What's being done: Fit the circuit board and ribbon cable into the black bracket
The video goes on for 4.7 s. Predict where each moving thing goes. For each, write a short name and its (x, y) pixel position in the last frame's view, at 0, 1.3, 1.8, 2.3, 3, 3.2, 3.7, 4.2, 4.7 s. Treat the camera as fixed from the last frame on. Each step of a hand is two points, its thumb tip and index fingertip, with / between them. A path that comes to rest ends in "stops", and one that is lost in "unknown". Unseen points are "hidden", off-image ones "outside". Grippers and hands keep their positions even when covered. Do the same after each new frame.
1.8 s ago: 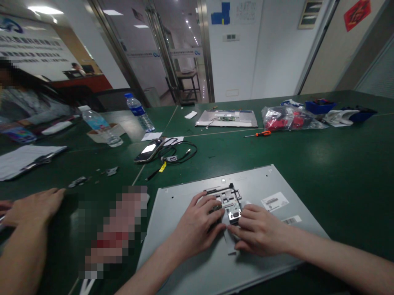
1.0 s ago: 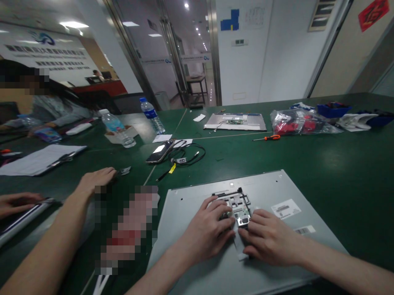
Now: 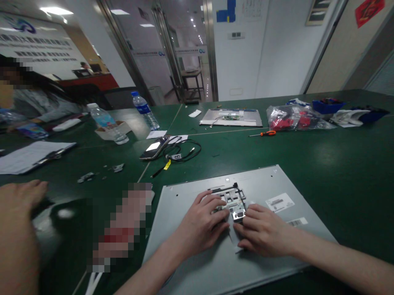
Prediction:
right hand: (236, 243)/(234, 229) (240, 246)/(232, 237) (237, 258)/(236, 241) (237, 254)/(240, 241) (243, 236)/(249, 231) (251, 213)/(253, 216) (242, 246)/(231, 231) (243, 249)/(235, 238) (241, 242)/(230, 230)

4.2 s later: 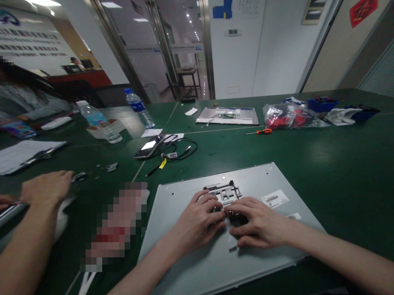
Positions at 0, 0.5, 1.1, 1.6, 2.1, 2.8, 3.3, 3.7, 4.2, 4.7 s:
right hand: (238, 246)/(231, 235) (236, 239)/(226, 228) (236, 240)/(230, 230) (237, 240)/(228, 231) (236, 240)/(230, 230) (240, 231)/(235, 228) (246, 198)/(242, 200) (241, 218)/(234, 217) (237, 232)/(228, 225) (236, 231)/(229, 226)

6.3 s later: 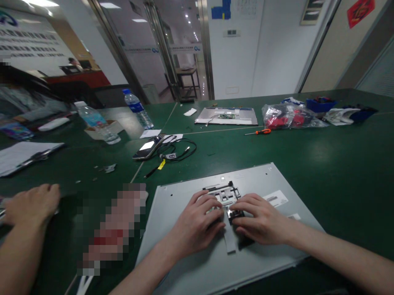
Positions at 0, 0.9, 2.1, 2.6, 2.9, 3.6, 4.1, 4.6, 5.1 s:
left hand: (224, 221)/(227, 216) (224, 225)/(230, 214) (229, 230)/(228, 219) (225, 226)/(228, 217) (225, 226)/(231, 214) (227, 230)/(229, 217) (224, 226)/(229, 215) stops
right hand: (238, 228)/(234, 225) (236, 240)/(223, 228) (237, 240)/(224, 233) (236, 240)/(229, 233) (237, 237)/(224, 228) (236, 241)/(225, 232) (237, 239)/(229, 231) (237, 228)/(233, 225) (238, 231)/(238, 231)

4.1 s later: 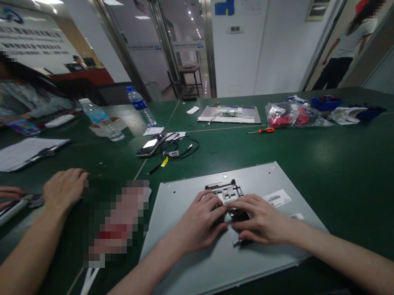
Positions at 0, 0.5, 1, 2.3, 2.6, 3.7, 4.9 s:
right hand: (238, 236)/(231, 229) (239, 225)/(235, 223) (240, 229)/(240, 228) (243, 218)/(238, 214) (240, 222)/(236, 218) (238, 234)/(228, 225) (238, 237)/(227, 231)

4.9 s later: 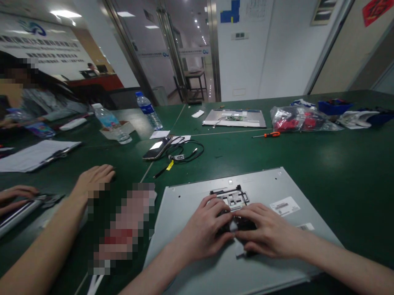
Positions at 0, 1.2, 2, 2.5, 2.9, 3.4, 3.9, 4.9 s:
right hand: (245, 245)/(233, 238) (246, 249)/(236, 240) (246, 243)/(236, 235) (245, 241)/(244, 238) (245, 246)/(229, 235) (245, 247)/(235, 237) (244, 248)/(234, 238) (245, 245)/(230, 234)

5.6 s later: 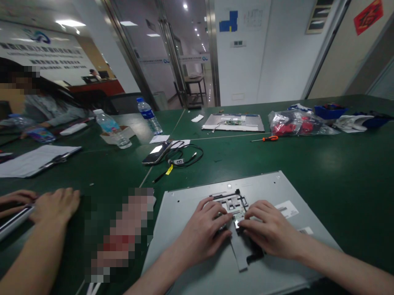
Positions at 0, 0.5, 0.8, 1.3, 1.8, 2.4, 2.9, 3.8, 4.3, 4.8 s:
left hand: (228, 230)/(237, 220) (229, 229)/(237, 220) (229, 228)/(234, 220) (232, 231)/(231, 226) (233, 237)/(238, 224) (233, 240)/(237, 225) (233, 242)/(241, 223) (235, 240)/(238, 225) (233, 237)/(243, 220) (227, 235)/(238, 222)
right hand: (248, 230)/(239, 227) (246, 241)/(235, 237) (245, 244)/(230, 233) (245, 244)/(231, 235) (245, 242)/(232, 238) (246, 252)/(237, 246) (246, 248)/(234, 238) (245, 250)/(233, 235) (246, 245)/(237, 236) (246, 242)/(236, 237)

